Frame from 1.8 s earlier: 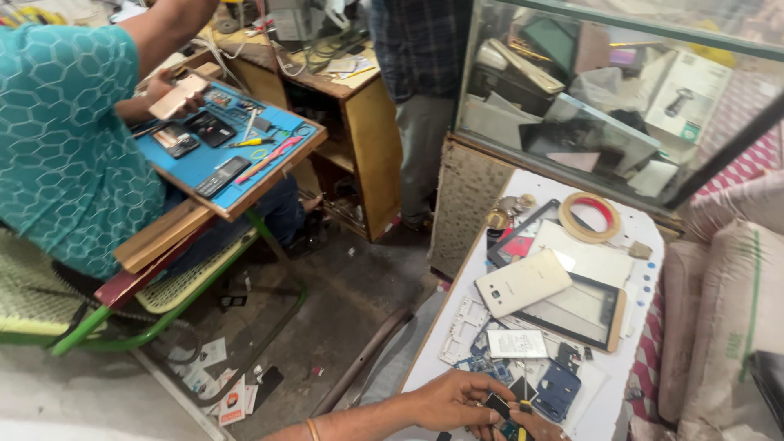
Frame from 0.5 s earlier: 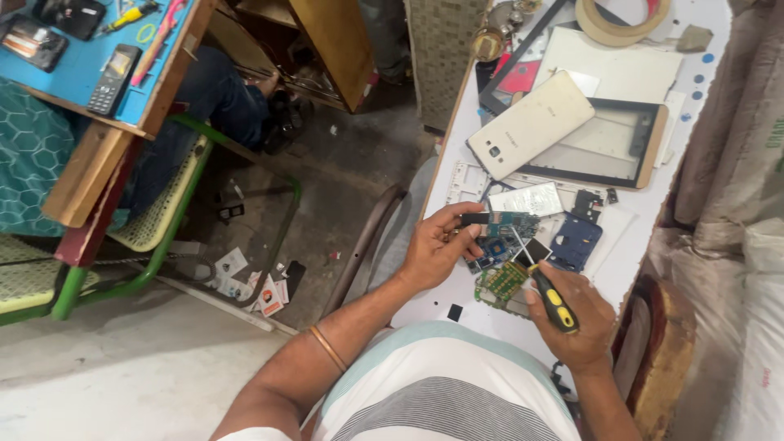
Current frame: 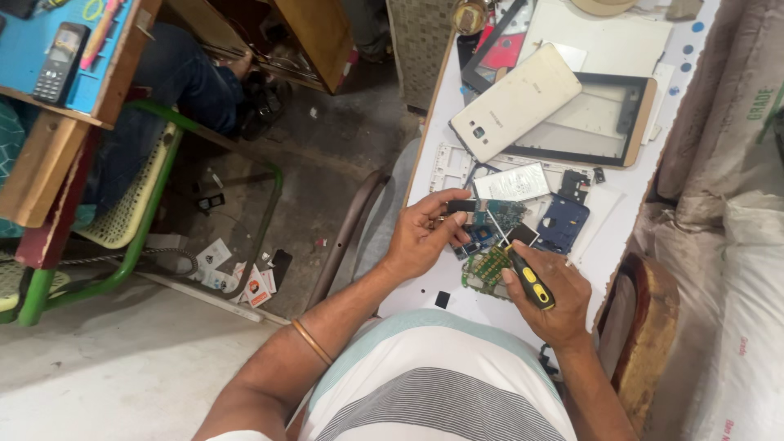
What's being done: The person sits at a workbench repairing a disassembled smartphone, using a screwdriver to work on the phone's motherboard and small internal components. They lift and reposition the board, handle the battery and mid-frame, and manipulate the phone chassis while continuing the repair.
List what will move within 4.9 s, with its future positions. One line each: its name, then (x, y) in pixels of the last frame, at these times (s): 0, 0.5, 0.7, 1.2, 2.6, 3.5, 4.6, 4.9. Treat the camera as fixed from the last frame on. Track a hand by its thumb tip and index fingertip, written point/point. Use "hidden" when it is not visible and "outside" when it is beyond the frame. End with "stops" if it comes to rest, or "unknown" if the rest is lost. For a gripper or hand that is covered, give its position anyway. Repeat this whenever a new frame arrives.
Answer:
teal smartphone motherboard: (488, 209) (484, 211) (483, 212) (483, 212) (484, 213) (501, 243) (512, 275) (514, 275)
black and yellow screwdriver: (524, 271) (545, 275) (549, 280) (547, 282) (548, 278) (581, 277) (566, 289) (566, 290)
left hand: (461, 218)/(468, 196) (457, 218)/(465, 195) (458, 217)/(465, 197) (458, 219)/(463, 198) (459, 219)/(465, 197) (472, 240)/(482, 222) (481, 290)/(503, 252) (478, 260)/(498, 251)
right hand: (505, 271)/(519, 245) (530, 270)/(542, 246) (531, 273)/(544, 251) (530, 276)/(542, 252) (532, 273)/(546, 252) (538, 281)/(571, 259) (523, 301)/(553, 273) (523, 300)/(552, 272)

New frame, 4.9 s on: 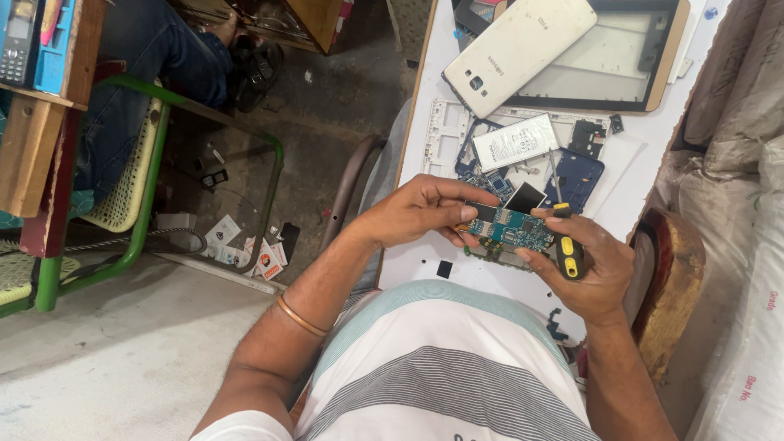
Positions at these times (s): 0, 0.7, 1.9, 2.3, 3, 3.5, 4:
teal smartphone motherboard: (510, 227) (508, 225) (484, 175) stops
black and yellow screwdriver: (566, 239) (561, 238) (558, 253) (542, 251) (550, 249) (540, 246) (548, 245)
left hand: (471, 213)/(493, 202) (473, 222)/(493, 203) (456, 187)/(467, 161) stops
right hand: (521, 253)/(551, 221) (518, 250)/(543, 219) (537, 250)/(540, 224) (520, 248)/(525, 222) (530, 242)/(534, 220) (521, 242)/(525, 218) (528, 240)/(531, 217)

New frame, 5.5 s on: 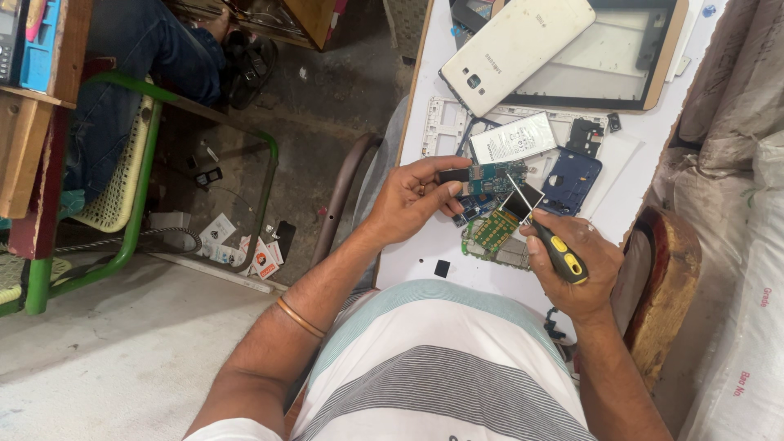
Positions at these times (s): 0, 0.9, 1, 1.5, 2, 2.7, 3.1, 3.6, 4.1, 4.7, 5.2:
black and yellow screwdriver: (552, 243) (545, 247) (548, 247) (569, 241) (551, 245) (549, 244) (545, 244) (550, 246) (558, 244) stops

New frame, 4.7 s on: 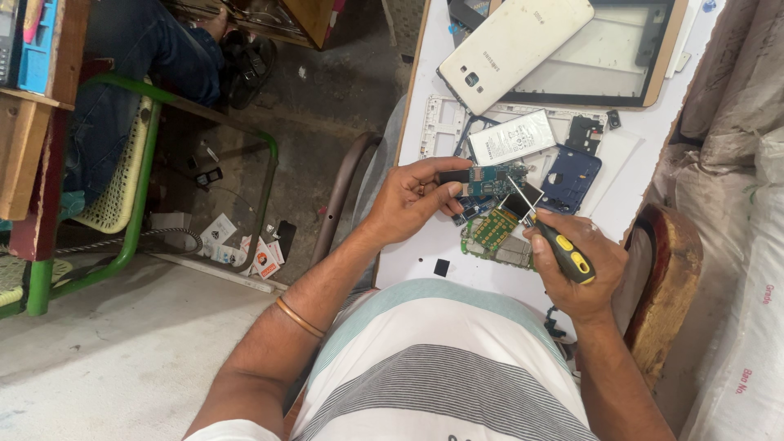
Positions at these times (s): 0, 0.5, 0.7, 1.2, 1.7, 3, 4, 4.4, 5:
black and yellow screwdriver: (559, 243) (561, 246) (559, 245) (564, 246) (579, 244) (580, 245) (575, 247) (570, 249) (559, 248)
right hand: (538, 236)/(543, 214) (540, 238)/(546, 217) (538, 239)/(543, 218) (546, 237)/(550, 217) (558, 233)/(563, 210) (562, 236)/(564, 214) (555, 237)/(558, 218) (550, 239)/(553, 218) (538, 239)/(545, 218)

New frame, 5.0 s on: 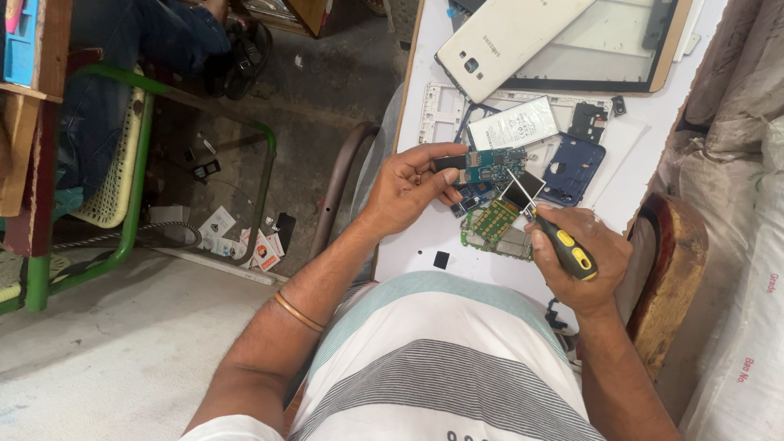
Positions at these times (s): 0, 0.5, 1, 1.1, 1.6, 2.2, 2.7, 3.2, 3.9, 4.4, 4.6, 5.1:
teal smartphone motherboard: (480, 165) (480, 164) (479, 165) (479, 164) (475, 159) (502, 203) (496, 212) (504, 199) (513, 181) (516, 182) (513, 172) (489, 139)
black and yellow screwdriver: (560, 236) (559, 237) (554, 234) (553, 236) (588, 226) (569, 212) (543, 216) (550, 210) (554, 192) (561, 201) (582, 198) (572, 226)
left hand: (452, 175)/(463, 150) (453, 175)/(462, 150) (453, 175)/(462, 151) (453, 175)/(462, 151) (447, 169)/(458, 145) (470, 204)/(485, 183) (471, 207)/(487, 189) (479, 215)/(496, 180) (483, 184)/(499, 158) (486, 184)/(502, 169) (479, 172)/(492, 153) (454, 146)/(465, 122)
right hand: (539, 228)/(546, 207) (537, 230)/(548, 211) (532, 230)/(543, 212) (532, 230)/(542, 212) (564, 218)/(575, 208) (524, 228)/(565, 198) (505, 240)/(531, 201) (513, 218)/(530, 183) (515, 187)/(536, 159) (529, 202)/(548, 176) (545, 206)/(570, 176) (542, 230)/(566, 206)

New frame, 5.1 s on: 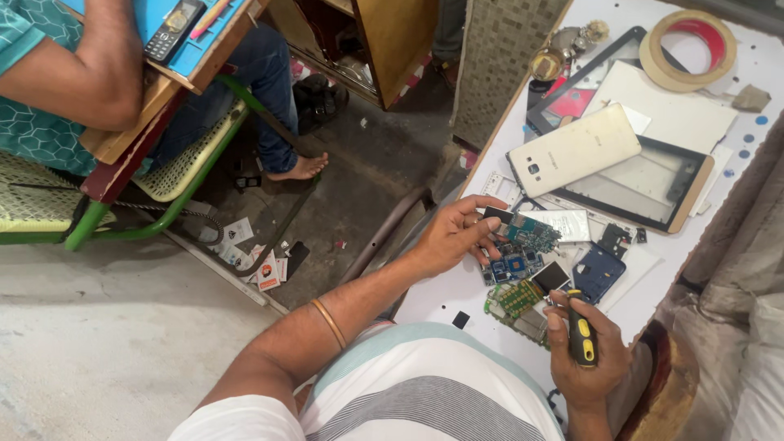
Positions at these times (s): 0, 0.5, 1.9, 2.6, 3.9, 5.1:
teal smartphone motherboard: (522, 228) (524, 235) (522, 242) (518, 245) (525, 255) (524, 255)
black and yellow screwdriver: (579, 321) (576, 325) (600, 340) hidden (564, 340) (561, 336)
left hand: (492, 224)/(504, 208) (497, 231)/(506, 211) (496, 240)/(507, 216) (491, 243)/(502, 220) (498, 257)/(508, 232) (498, 261)/(507, 239)
right hand: (551, 317)/(577, 302) (548, 317)/(570, 300) (592, 374)/(585, 321) (490, 378)/(457, 391) (544, 331)/(557, 315) (542, 328)/(559, 311)

